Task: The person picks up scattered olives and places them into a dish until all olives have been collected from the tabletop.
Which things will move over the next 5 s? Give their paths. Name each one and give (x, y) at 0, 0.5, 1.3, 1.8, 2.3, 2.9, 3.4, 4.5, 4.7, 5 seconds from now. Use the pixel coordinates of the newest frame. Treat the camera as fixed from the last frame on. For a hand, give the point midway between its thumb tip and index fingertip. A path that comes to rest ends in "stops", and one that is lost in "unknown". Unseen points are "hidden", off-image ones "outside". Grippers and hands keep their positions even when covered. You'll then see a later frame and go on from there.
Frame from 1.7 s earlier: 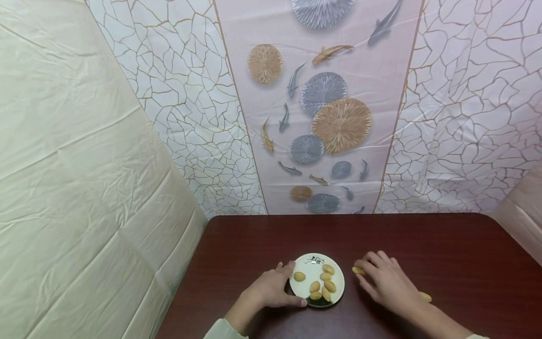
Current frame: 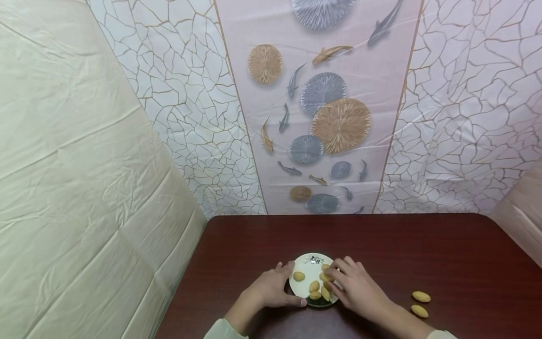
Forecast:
yellow-green olive: (328, 278) (321, 278) (317, 276) stops
right hand: (330, 278) (325, 278) (320, 276) (318, 276) (318, 277) (319, 276) (319, 276) (322, 278) (324, 277) (328, 276)

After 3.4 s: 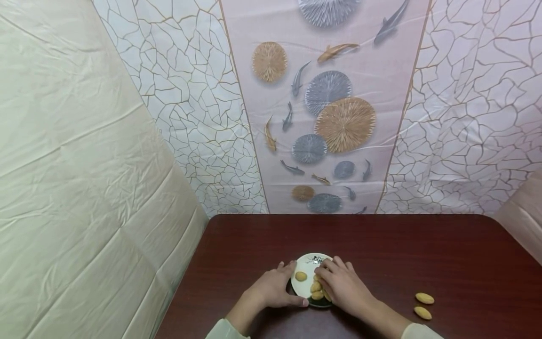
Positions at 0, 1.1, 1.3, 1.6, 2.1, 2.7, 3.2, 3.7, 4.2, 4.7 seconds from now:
right hand: (321, 276) (324, 278) (326, 277) (331, 276) (347, 278) (357, 277) (373, 281) (385, 282) (400, 285) (410, 289)

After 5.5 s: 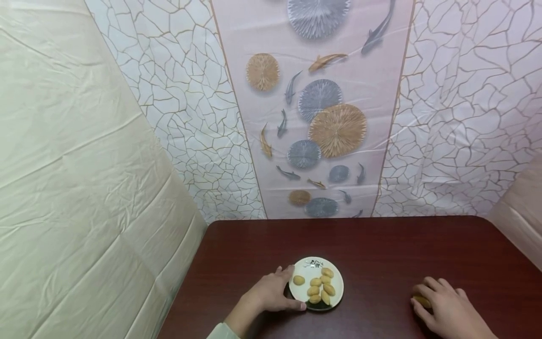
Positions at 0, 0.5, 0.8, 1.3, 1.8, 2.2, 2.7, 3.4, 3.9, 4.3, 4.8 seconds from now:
yellow-green olive: (423, 301) (425, 302) hidden hidden hidden hidden (366, 282) (341, 277) (329, 277) hidden hidden
right hand: (413, 298) (415, 294) (417, 295) (413, 289) (401, 287) (384, 284) (359, 283) (335, 279) (326, 278) (318, 276) (314, 272)

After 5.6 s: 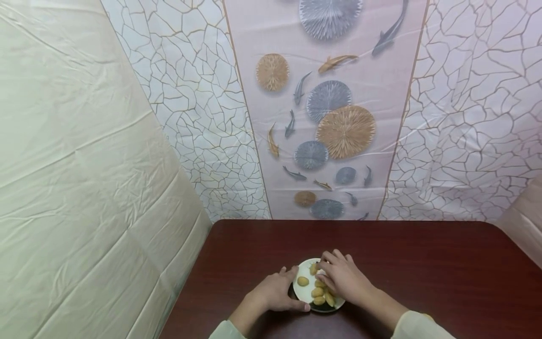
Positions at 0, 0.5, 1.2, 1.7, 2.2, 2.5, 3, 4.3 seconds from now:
right hand: (320, 273) (325, 273) (346, 277) (368, 282) (395, 292) (404, 300) (416, 309) (411, 312)

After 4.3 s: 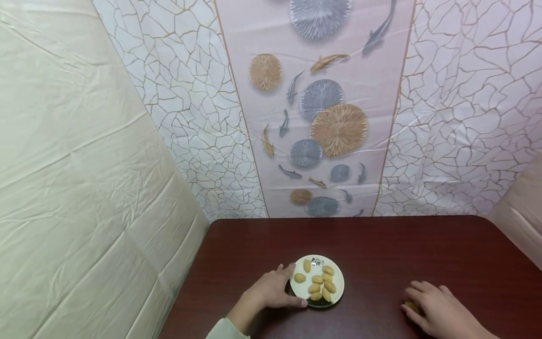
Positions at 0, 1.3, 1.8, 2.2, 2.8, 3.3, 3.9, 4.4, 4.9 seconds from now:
yellow-green olive: (412, 306) (383, 291) (371, 287) (359, 281) (343, 275) (335, 275) (327, 274) (322, 272) (319, 272)
right hand: (405, 305) (379, 291) (363, 286) (355, 283) (342, 276) (334, 276) (327, 274) (322, 273) (319, 271)

